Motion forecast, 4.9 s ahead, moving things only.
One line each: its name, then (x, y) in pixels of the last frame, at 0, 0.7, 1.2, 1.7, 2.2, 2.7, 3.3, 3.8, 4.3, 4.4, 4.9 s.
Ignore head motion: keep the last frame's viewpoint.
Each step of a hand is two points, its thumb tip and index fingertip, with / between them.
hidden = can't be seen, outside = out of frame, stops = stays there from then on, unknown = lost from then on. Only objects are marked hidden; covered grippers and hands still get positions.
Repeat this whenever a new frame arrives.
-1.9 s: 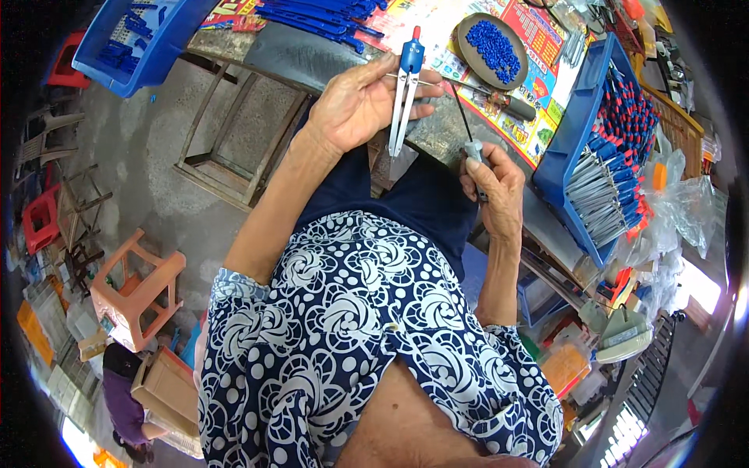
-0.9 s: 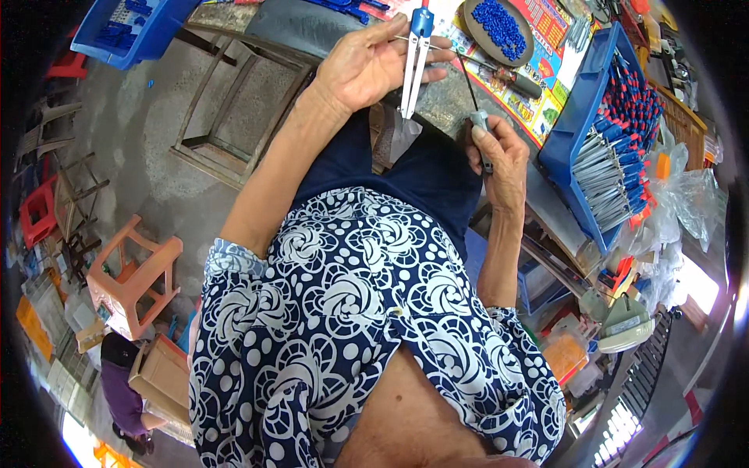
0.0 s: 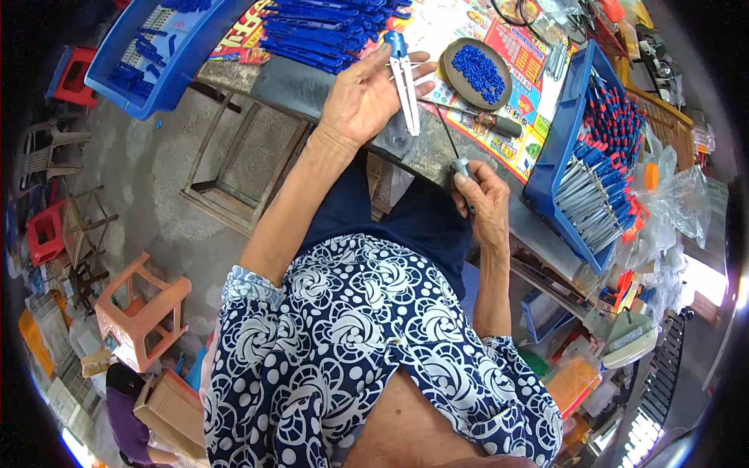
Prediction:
silver metal drawing compass: (405, 88) (406, 88) (406, 88) (406, 92) (398, 109) (370, 145) (366, 124) hidden hidden hidden hidden
blue compass cap with red tip: (396, 43) (391, 47) (392, 47) (395, 50) (394, 61) (391, 98) (390, 106) (404, 118) (402, 116) (397, 113) (393, 131)
screwdriver with gray and black handle: (460, 165) (458, 165) (457, 165) (458, 165) (465, 169) (441, 170) (436, 178) (444, 193) (443, 190) (441, 187) (455, 183)
left hand: (382, 47)/(409, 47) (380, 47)/(408, 48) (381, 48)/(408, 50) (385, 51)/(406, 51) (387, 67)/(405, 63) (390, 111)/(398, 106) (397, 123)/(395, 110) (406, 130)/(401, 110) (401, 130)/(397, 121) (397, 128)/(395, 116) (394, 149)/(395, 139)
right hand: (459, 177)/(457, 171) (457, 176)/(454, 171) (455, 176)/(453, 172) (456, 176)/(454, 172) (465, 178)/(459, 172) (446, 179)/(437, 171) (448, 185)/(430, 171) (458, 200)/(440, 172) (455, 197)/(436, 168) (445, 195)/(431, 168) (468, 194)/(455, 169)

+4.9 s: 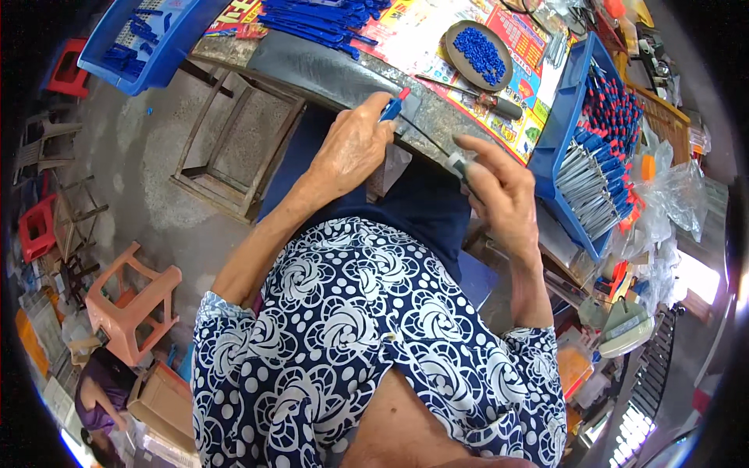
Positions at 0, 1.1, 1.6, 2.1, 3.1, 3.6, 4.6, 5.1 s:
screwdriver with gray and black handle: (458, 161) (457, 149) (467, 155) (467, 139) (472, 133) (459, 125) (455, 114) (466, 113)
right hand: (471, 173)/(457, 147) (473, 169)/(459, 131) (480, 167)/(456, 155) (484, 140)/(472, 121) (484, 129)/(494, 105) (488, 146)/(465, 124) (480, 126)/(482, 93) (495, 104)/(497, 79)

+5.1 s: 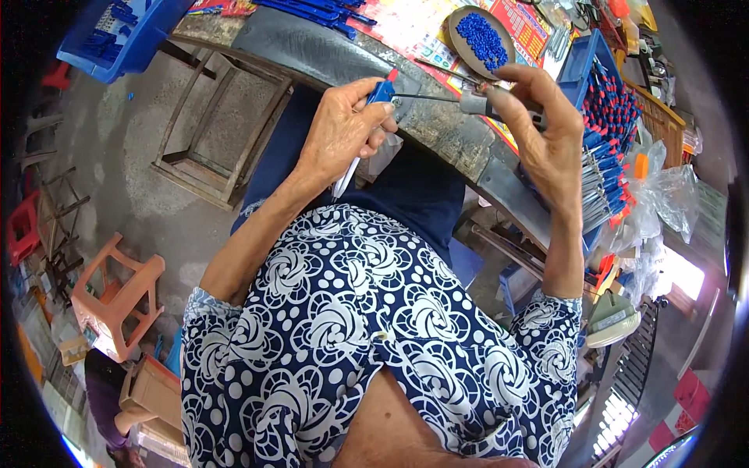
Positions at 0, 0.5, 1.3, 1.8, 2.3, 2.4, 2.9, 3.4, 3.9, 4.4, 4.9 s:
silver metal drawing compass: (353, 161) (353, 161) (354, 161) (352, 162) (352, 170) (354, 177) (390, 118) (385, 131) (369, 147) (354, 164) (346, 159)
blue compass cap with red tip: (383, 91) (382, 90) (385, 90) (384, 91) (391, 94) (397, 96) (409, 102) (408, 107) (384, 77) (394, 93) (392, 86)
screwdriver with gray and black handle: (470, 104) (470, 100) (473, 111) (472, 119) (491, 135) (485, 128) (449, 120) (438, 125) (488, 132) (494, 115) (458, 148)
left hand: (389, 107)/(399, 103) (388, 107)/(397, 103) (389, 107)/(400, 97) (390, 107)/(400, 102) (395, 111)/(405, 98) (402, 118)/(411, 101) (409, 127)/(417, 108) (400, 129)/(406, 105) (381, 101)/(385, 74) (395, 116)/(407, 100) (396, 99)/(403, 89)
right hand: (503, 97)/(506, 72) (505, 104)/(502, 77) (502, 116)/(504, 80) (493, 141)/(493, 111) (478, 147)/(482, 136) (460, 133)/(461, 120) (423, 107)/(430, 103) (417, 112)/(424, 111) (457, 124)/(456, 125) (471, 111)/(469, 111) (467, 160)/(459, 130)

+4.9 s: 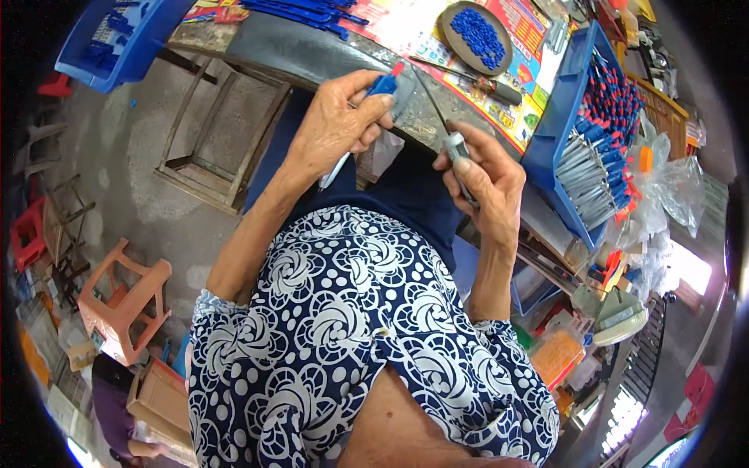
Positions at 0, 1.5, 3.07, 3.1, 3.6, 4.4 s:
silver metal drawing compass: (342, 159) hidden hidden hidden hidden (327, 167)
blue compass cap with red tip: (385, 84) (389, 86) (375, 75) (377, 75) (375, 74) (366, 71)
screwdriver with gray and black handle: (454, 144) (429, 146) (459, 113) (460, 116) (454, 102) (426, 66)
left hand: (389, 97)/(397, 88) (382, 99)/(378, 84) (380, 89)/(376, 79) (382, 89)/(378, 77) (375, 88)/(370, 92) (374, 85)/(380, 81)
right hand: (463, 156)/(455, 126) (444, 172)/(435, 133) (495, 109)/(469, 102) (495, 118)/(467, 115) (489, 126)/(457, 80) (469, 79)/(459, 52)

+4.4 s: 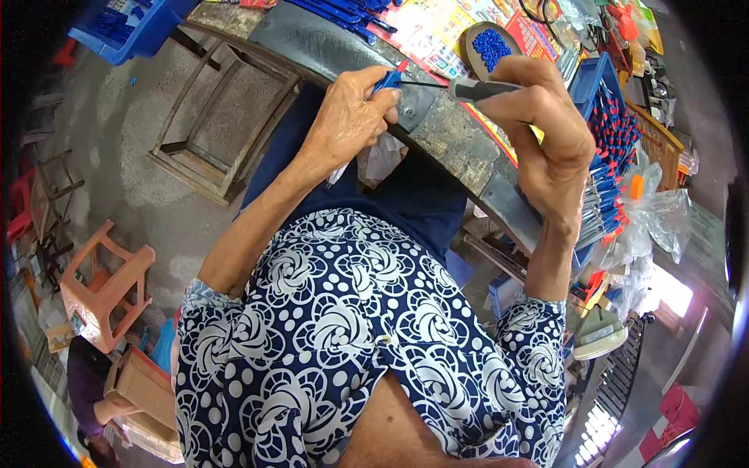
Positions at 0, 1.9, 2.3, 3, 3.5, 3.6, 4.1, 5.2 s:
silver metal drawing compass: (339, 171) (349, 160) (349, 159) (341, 174) (384, 113) (385, 115) hidden hidden
blue compass cap with red tip: (390, 80) (391, 78) (389, 77) (394, 83) (408, 91) (408, 93) (416, 99) (380, 56)
screwdriver with gray and black handle: (461, 89) (471, 71) (470, 82) (501, 118) (458, 118) (456, 119) (447, 125) (494, 138)
left hand: (397, 95)/(401, 92) (397, 94)/(406, 90) (399, 93)/(406, 88) (401, 99)/(406, 84) (409, 115)/(413, 85) (408, 115)/(411, 86) (406, 123)/(414, 89) (379, 82)/(380, 55)
right hand: (499, 108)/(496, 82) (506, 69)/(504, 41) (508, 79)/(510, 47) (505, 129)/(503, 110) (423, 103)/(424, 94) (422, 105)/(423, 97) (426, 105)/(430, 104) (459, 127)/(460, 130)

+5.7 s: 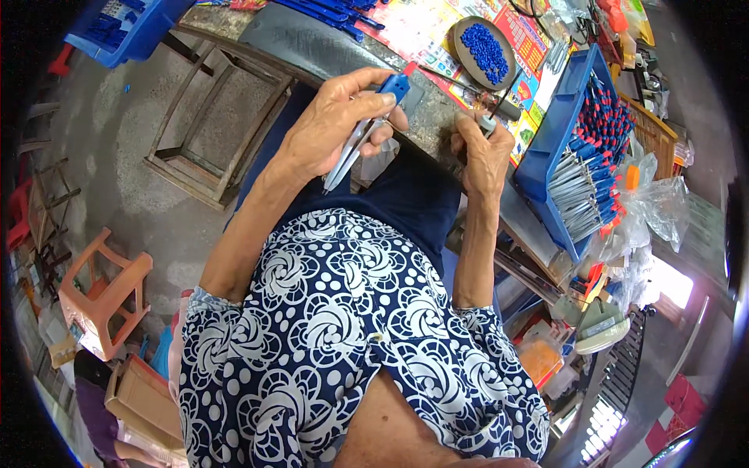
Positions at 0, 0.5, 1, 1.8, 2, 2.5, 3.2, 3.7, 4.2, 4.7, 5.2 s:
silver metal drawing compass: (360, 138) (369, 149) (383, 152) (370, 126) (380, 126) (355, 100) (367, 95) (403, 103) (407, 114) stops
blue compass cap with red tip: (397, 87) (413, 108) (432, 116) (468, 144) (470, 138) hidden hidden hidden hidden hidden hidden
screwdriver with gray and black handle: (487, 123) (468, 102) (485, 111) (503, 131) (512, 134) (434, 85) (422, 60) stops
left hand: (393, 95)/(405, 89) (407, 111)/(408, 117) (420, 123)/(412, 134) (377, 88)/(392, 101) (383, 86)/(398, 101) (359, 63)/(374, 67) (371, 60)/(386, 57) (413, 88)/(412, 79) (416, 93)/(416, 79) (415, 94)/(417, 83) (410, 90)/(407, 87)
right hand: (462, 116)/(458, 122) (438, 90)/(422, 84) (460, 99)/(448, 94) (480, 120)/(484, 132) (490, 116)/(496, 121) (429, 98)/(443, 68) (394, 80)/(391, 72) (426, 87)/(421, 91) (428, 92)/(417, 94) (425, 88)/(413, 89) (435, 92)/(426, 91)

